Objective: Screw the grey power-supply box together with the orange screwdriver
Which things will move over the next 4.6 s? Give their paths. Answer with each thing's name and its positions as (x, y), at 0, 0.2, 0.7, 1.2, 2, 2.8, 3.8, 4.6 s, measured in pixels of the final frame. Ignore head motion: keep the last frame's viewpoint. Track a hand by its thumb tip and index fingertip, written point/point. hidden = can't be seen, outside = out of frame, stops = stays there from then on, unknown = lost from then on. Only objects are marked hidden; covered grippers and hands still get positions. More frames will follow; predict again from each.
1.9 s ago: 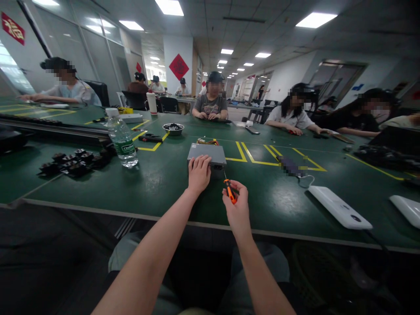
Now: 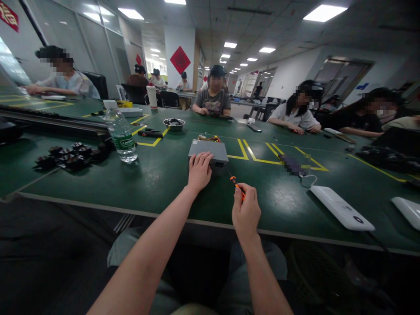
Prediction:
orange and black screwdriver: (237, 186) (229, 185) (234, 185) (233, 185) (230, 190) (233, 188) (228, 189) (220, 190)
right hand: (237, 190)/(237, 184) (229, 195)/(225, 186) (232, 192)/(233, 183) (234, 192)/(232, 184) (226, 197)/(232, 189) (230, 191)/(233, 188) (229, 185)/(226, 182) (219, 183)/(218, 185)

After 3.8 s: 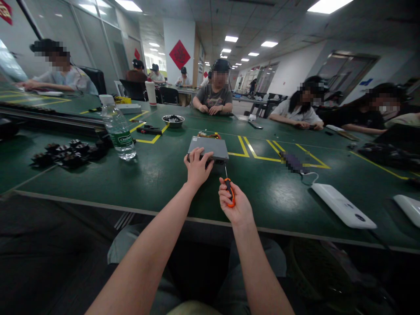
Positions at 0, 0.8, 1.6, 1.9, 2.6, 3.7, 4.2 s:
orange and black screwdriver: (228, 187) (220, 188) (218, 186) (218, 185) (225, 176) (223, 170) (216, 179)
left hand: (212, 162)/(212, 154) (212, 162)/(212, 154) (217, 166)/(218, 161) (217, 165)/(218, 165) (216, 162)/(225, 153) (213, 159)/(218, 149) (212, 159)/(219, 148)
right hand: (229, 183)/(226, 180) (219, 181)/(218, 183) (218, 180)/(217, 177) (227, 182)/(226, 175) (221, 187)/(216, 185) (223, 181)/(218, 173) (213, 200)/(208, 186)

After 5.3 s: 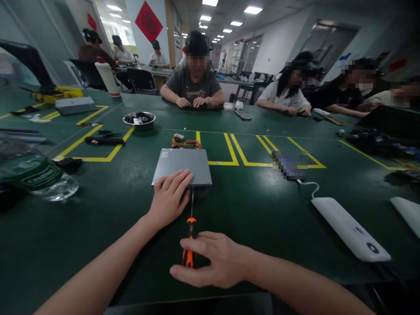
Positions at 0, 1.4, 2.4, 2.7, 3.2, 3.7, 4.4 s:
orange and black screwdriver: (190, 232) (203, 228) (200, 231) (213, 235) (216, 227) (205, 228) (207, 229)
right hand: (191, 273)/(174, 275) (198, 247)/(194, 247) (196, 240)/(193, 241) (205, 244)/(207, 245) (208, 236)/(210, 238) (194, 254)/(197, 238) (198, 275)/(198, 243)

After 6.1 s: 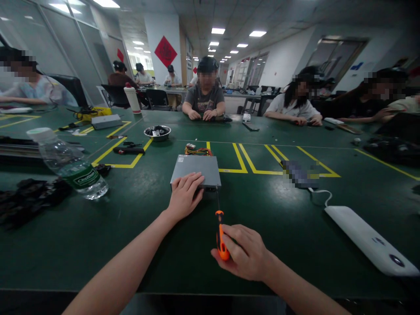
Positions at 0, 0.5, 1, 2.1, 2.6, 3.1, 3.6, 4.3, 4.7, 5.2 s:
orange and black screwdriver: (220, 224) (229, 224) (226, 228) (229, 225) (234, 225) (236, 230) (234, 231) (235, 232) (226, 234) (223, 230)
right hand: (216, 255)/(217, 246) (230, 240)/(233, 229) (228, 250)/(233, 234) (232, 243)/(234, 229) (237, 245)/(237, 230) (239, 248)/(239, 235) (236, 250)/(238, 235) (237, 247)/(237, 235) (233, 251)/(232, 238) (228, 245)/(226, 234)

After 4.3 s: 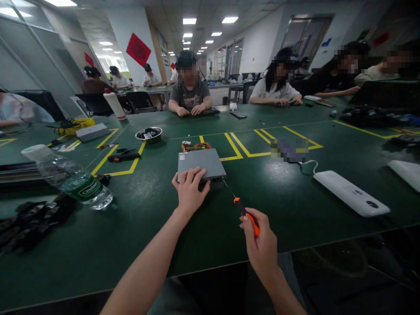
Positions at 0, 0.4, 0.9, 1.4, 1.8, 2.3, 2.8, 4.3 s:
orange and black screwdriver: (241, 207) (234, 210) (230, 208) (229, 208) (231, 206) (232, 207) (231, 207) (220, 210)
right hand: (245, 220)/(244, 210) (242, 223)/(239, 213) (237, 219)/(234, 210) (235, 220)/(233, 211) (237, 219)/(235, 210) (238, 218)/(235, 211) (238, 220)/(235, 212) (228, 245)/(221, 231)

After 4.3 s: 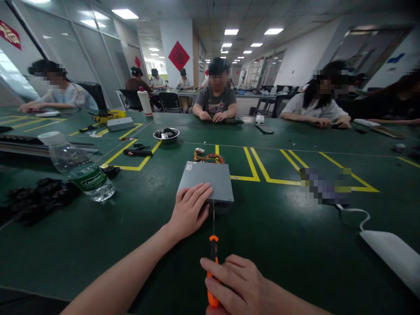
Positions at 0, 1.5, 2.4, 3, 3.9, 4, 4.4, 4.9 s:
left hand: (206, 205)/(213, 190) (207, 204)/(212, 190) (207, 204)/(211, 190) (197, 200)/(203, 200) (205, 205)/(209, 204) (205, 203)/(208, 205) (208, 204)/(210, 210) (207, 209)/(206, 212)
right hand: outside/(207, 286) (210, 300)/(205, 294) (208, 304)/(202, 288) (208, 303)/(204, 288) (207, 299)/(202, 286) (208, 301)/(203, 286) (207, 303)/(209, 287) (212, 302)/(201, 288)

